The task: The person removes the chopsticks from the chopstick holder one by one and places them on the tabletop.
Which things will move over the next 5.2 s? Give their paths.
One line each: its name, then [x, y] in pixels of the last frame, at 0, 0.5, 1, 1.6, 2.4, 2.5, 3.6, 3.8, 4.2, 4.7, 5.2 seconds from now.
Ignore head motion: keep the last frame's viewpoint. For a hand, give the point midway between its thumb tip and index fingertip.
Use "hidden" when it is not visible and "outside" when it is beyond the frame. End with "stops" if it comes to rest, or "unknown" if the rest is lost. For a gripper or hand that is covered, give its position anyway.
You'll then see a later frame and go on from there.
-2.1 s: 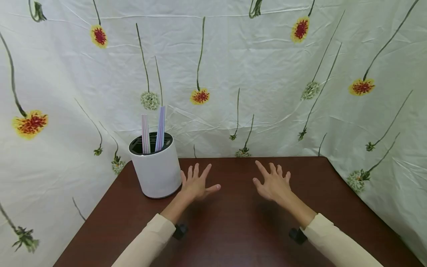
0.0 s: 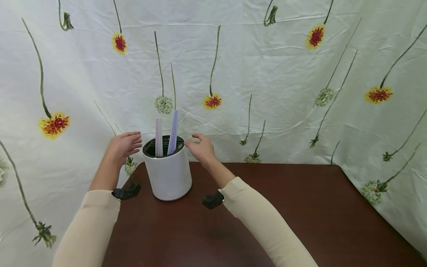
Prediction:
white cylindrical chopstick holder: [167, 170] [167, 170] [168, 170] [177, 173] [208, 175] [213, 175] [245, 180] stops
left hand: [131, 132] [139, 142] [140, 143] [150, 146] [182, 149] [187, 149] [220, 152] [220, 152] [221, 148] stops
right hand: [180, 138] [173, 146] [173, 146] [182, 148] [216, 149] [222, 149] [258, 154] [258, 154] [258, 154] [257, 154] [259, 142]

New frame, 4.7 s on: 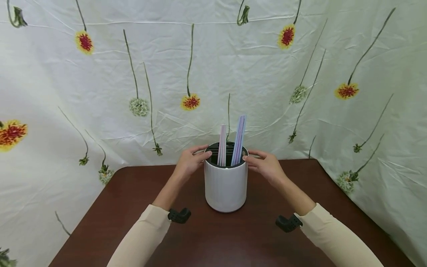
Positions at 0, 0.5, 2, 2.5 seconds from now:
light blue chopstick: hidden [241, 140] [242, 134] [260, 113]
right hand: [237, 154] [238, 141] [236, 133] [252, 107]

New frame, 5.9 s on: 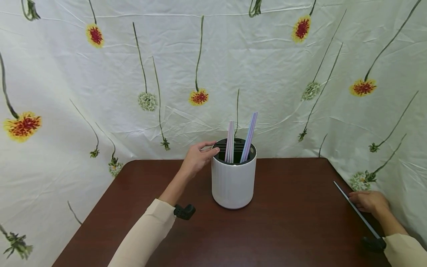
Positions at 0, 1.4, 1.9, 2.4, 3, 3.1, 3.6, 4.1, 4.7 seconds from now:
lavender chopstick: hidden hidden [250, 137] [250, 137] [252, 134] [254, 131] [263, 117] [281, 119] [303, 141]

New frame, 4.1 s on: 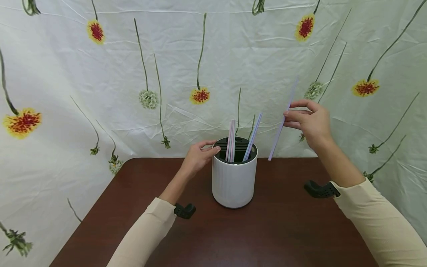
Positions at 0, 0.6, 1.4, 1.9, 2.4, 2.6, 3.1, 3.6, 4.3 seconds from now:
lavender chopstick: [284, 119] [305, 142] [335, 180] [349, 200] [349, 207] [349, 208] [350, 210] hidden hidden
right hand: [277, 110] [296, 131] unknown

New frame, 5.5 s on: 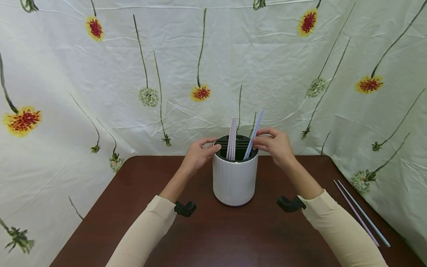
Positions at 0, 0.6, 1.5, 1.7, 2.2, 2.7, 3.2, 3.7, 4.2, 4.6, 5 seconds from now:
lavender chopstick: [254, 135] [253, 135] [270, 121] [279, 119] [301, 136] [325, 155] [344, 181] [352, 201] [350, 205] [348, 208] [348, 208]
right hand: [246, 136] [246, 138] [266, 113] [275, 111] [295, 122] [316, 144] [333, 166] [336, 182] [335, 190] [333, 195] [333, 195]

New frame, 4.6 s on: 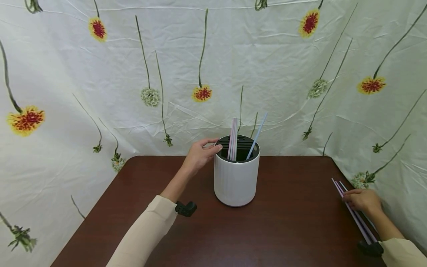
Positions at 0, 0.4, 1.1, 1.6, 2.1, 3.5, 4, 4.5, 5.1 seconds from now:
light blue chopstick: [257, 136] [257, 136] [257, 136] [257, 136] [257, 136] [257, 135] [265, 128] [288, 118] [317, 141]
right hand: [334, 196] [334, 196] [323, 179] [283, 149] [259, 138] [248, 136] [260, 122] [284, 114] [313, 132]

